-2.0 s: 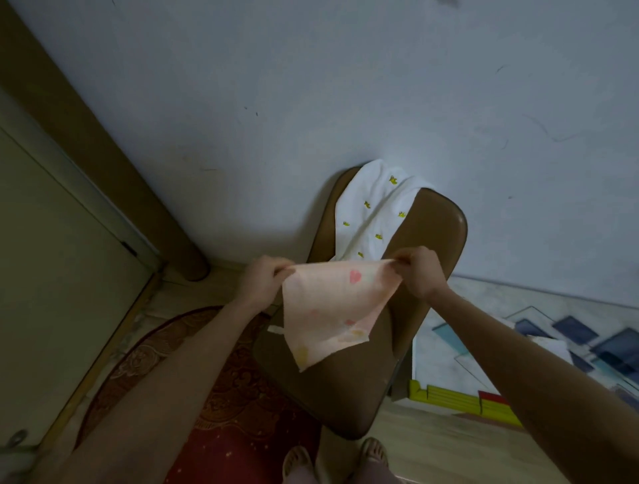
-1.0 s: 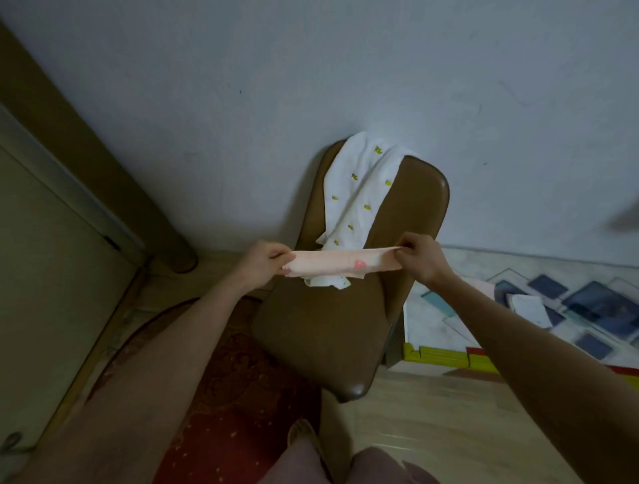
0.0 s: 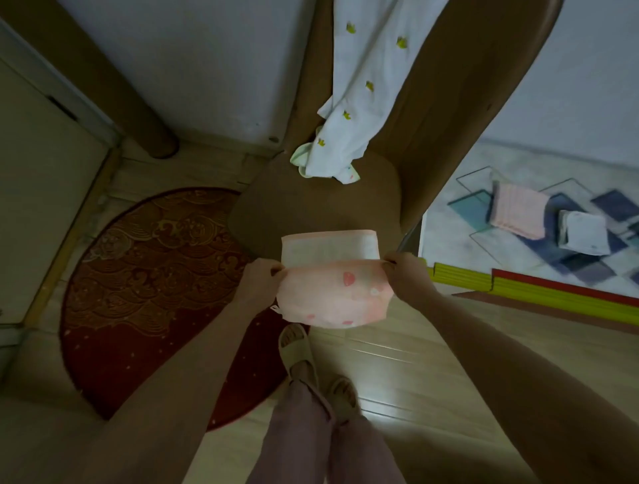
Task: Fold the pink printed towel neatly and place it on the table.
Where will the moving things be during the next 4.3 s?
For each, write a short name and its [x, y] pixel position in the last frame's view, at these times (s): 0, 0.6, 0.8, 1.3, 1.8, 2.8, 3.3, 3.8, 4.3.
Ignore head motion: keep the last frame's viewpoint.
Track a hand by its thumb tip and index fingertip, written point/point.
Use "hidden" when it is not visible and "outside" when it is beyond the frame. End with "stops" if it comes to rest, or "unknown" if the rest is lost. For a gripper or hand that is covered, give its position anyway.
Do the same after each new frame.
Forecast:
pink printed towel: [332, 284] [330, 269] [328, 266] [325, 248] [328, 241] [331, 239] [329, 241] stops
left hand: [283, 268]/[286, 276] [286, 228]/[287, 237] [289, 225]/[286, 227] [294, 201]/[296, 202] [333, 222]/[330, 202] [324, 193]/[321, 189] [311, 227]/[304, 206] [300, 254]/[299, 228] [307, 284]/[320, 250]
right hand: [390, 264]/[386, 275] [367, 229]/[366, 234] [366, 231]/[366, 224] [371, 216]/[364, 209] [355, 202]/[355, 202] [357, 198]/[356, 196] [355, 231]/[361, 213] [357, 260]/[368, 240] [339, 289]/[336, 262]

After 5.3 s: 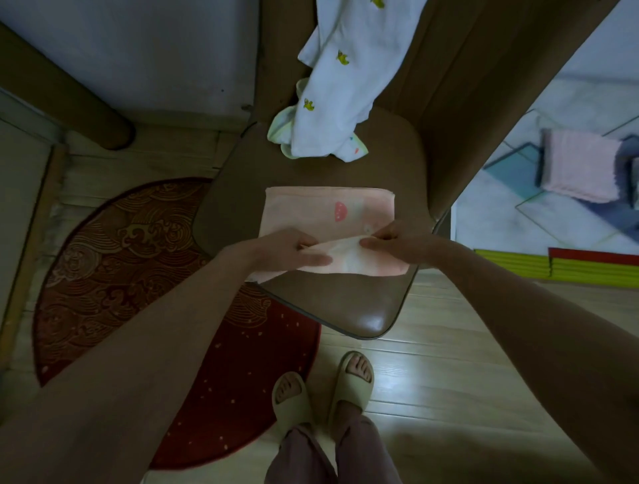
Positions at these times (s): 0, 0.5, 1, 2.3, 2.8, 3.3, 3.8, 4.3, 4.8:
pink printed towel: [329, 230] [331, 232] [324, 232] [315, 219] [314, 218] [317, 220] [321, 217] [329, 222] [321, 216]
left hand: [331, 256]/[320, 271] [326, 259]/[300, 256] [316, 246]/[301, 264] [300, 191]/[290, 199] [297, 178]/[306, 158] [299, 195]/[295, 175] [311, 211]/[313, 183] [315, 211]/[318, 185] [350, 219]/[354, 189]
right hand: [360, 238]/[362, 244] [327, 250]/[331, 256] [333, 244]/[337, 252] [336, 195]/[339, 198] [342, 194]/[340, 195] [342, 191]/[346, 193] [339, 194]/[341, 181] [356, 214]/[369, 188] [383, 196]/[382, 199]

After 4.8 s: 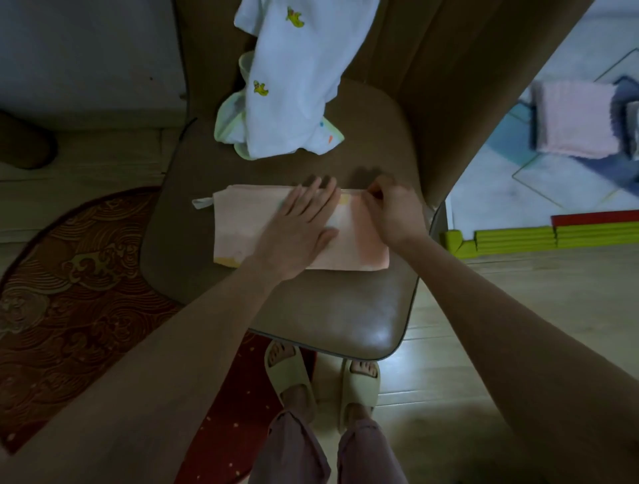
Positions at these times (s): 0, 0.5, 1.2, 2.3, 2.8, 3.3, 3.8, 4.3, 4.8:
pink printed towel: [300, 227] [301, 227] [298, 227] [286, 227] [290, 226] [280, 223] [271, 220] [313, 214] [313, 225]
left hand: [336, 226]/[334, 187] [335, 227]/[336, 189] [257, 202]/[253, 179] [246, 200]/[247, 190] [225, 208]/[196, 192] [216, 194]/[230, 206] [213, 179]/[219, 177] [341, 233]/[343, 219] [298, 194]/[295, 181]
right hand: [369, 190]/[369, 193] [367, 185]/[368, 189] [340, 219]/[352, 184] [285, 224]/[295, 188] [307, 222]/[309, 187] [283, 234]/[292, 197] [329, 199]/[320, 190] [348, 187]/[345, 201] [319, 202]/[333, 197]

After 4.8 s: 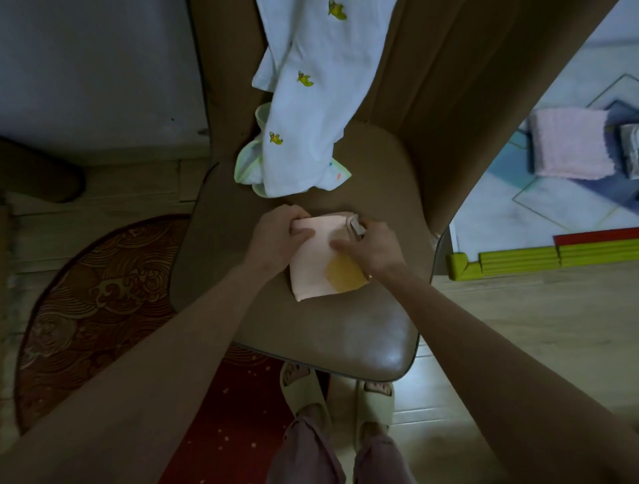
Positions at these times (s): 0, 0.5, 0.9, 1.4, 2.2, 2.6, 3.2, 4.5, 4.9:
pink printed towel: [326, 255] [323, 259] [323, 258] [352, 261] [350, 283] [357, 286] [370, 273] [357, 273] [415, 267]
left hand: [311, 228]/[308, 216] [305, 231]/[295, 241] [304, 231]/[288, 242] [331, 228]/[328, 232] [343, 265]/[349, 256] [333, 267]/[355, 254] [330, 252]/[351, 237] [340, 219]/[336, 228] [372, 221]/[361, 243]
right hand: [330, 235]/[343, 229] [338, 225]/[364, 214] [331, 221]/[339, 230] [370, 217]/[384, 208] [359, 252]/[356, 238] [365, 264]/[361, 253] [372, 253]/[374, 249] [373, 234]/[373, 242] [432, 230]/[439, 241]

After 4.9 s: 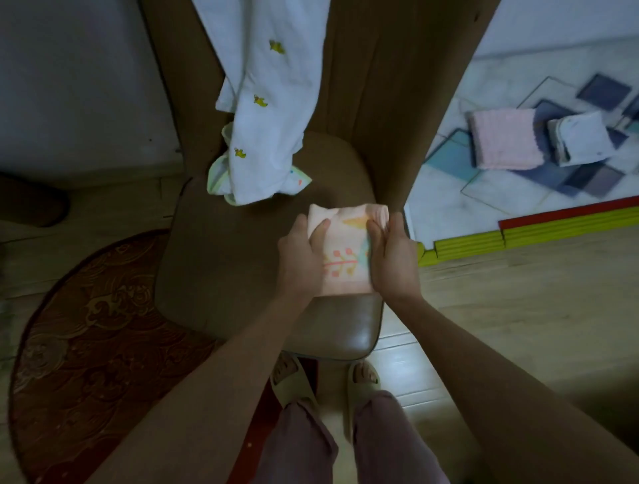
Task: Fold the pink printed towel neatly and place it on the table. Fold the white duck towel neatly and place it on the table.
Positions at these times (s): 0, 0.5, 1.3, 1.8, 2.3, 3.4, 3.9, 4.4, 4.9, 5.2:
pink printed towel: [346, 250] [494, 220] [576, 148] [591, 131] [583, 139] [592, 134] stops
white duck print towel: [272, 82] [272, 82] [272, 82] [272, 82] [272, 82] [272, 82] outside outside [343, 75] [230, 33]
left hand: [321, 218]/[315, 237] [483, 212]/[471, 213] [567, 157]/[558, 156] [581, 142]/[573, 146] [553, 151]/[554, 158] [259, 223]/[258, 222] [177, 71]/[173, 86] unknown
right hand: [373, 222]/[380, 230] [520, 198]/[521, 217] [602, 143]/[599, 145] [623, 121]/[625, 126] [570, 137]/[587, 117] [367, 145]/[370, 139] outside unknown

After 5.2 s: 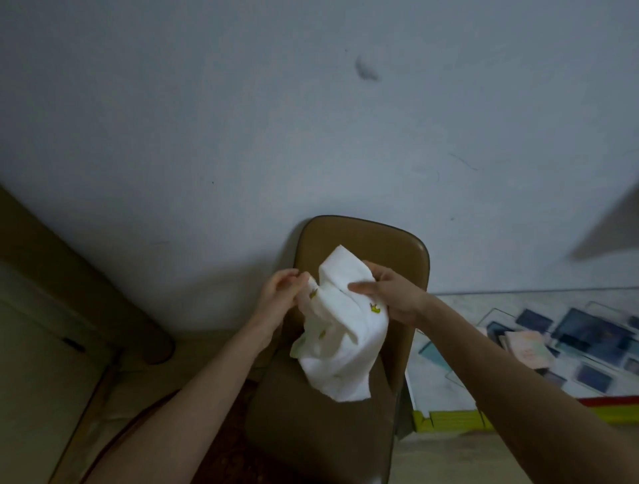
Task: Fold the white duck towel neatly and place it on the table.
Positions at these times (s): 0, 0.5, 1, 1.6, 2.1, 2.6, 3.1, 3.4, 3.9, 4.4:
white duck print towel: [341, 324] [314, 331] [308, 360] [328, 312] [333, 389] outside [340, 470] [337, 451] [353, 368] [338, 245]
left hand: [307, 272]/[305, 269] [316, 285]/[318, 279] [275, 334]/[259, 334] [241, 189]/[243, 199] [252, 343]/[244, 359] outside [299, 434]/[289, 447] [318, 418]/[311, 428] [334, 290]/[332, 303] [286, 126]/[275, 146]
right hand: [347, 286]/[339, 269] [339, 276]/[340, 243] [365, 281]/[371, 281] [411, 202]/[407, 203] [455, 349]/[453, 362] outside [392, 442]/[393, 450] [379, 427]/[382, 436] [385, 296]/[381, 307] [391, 142]/[386, 162]

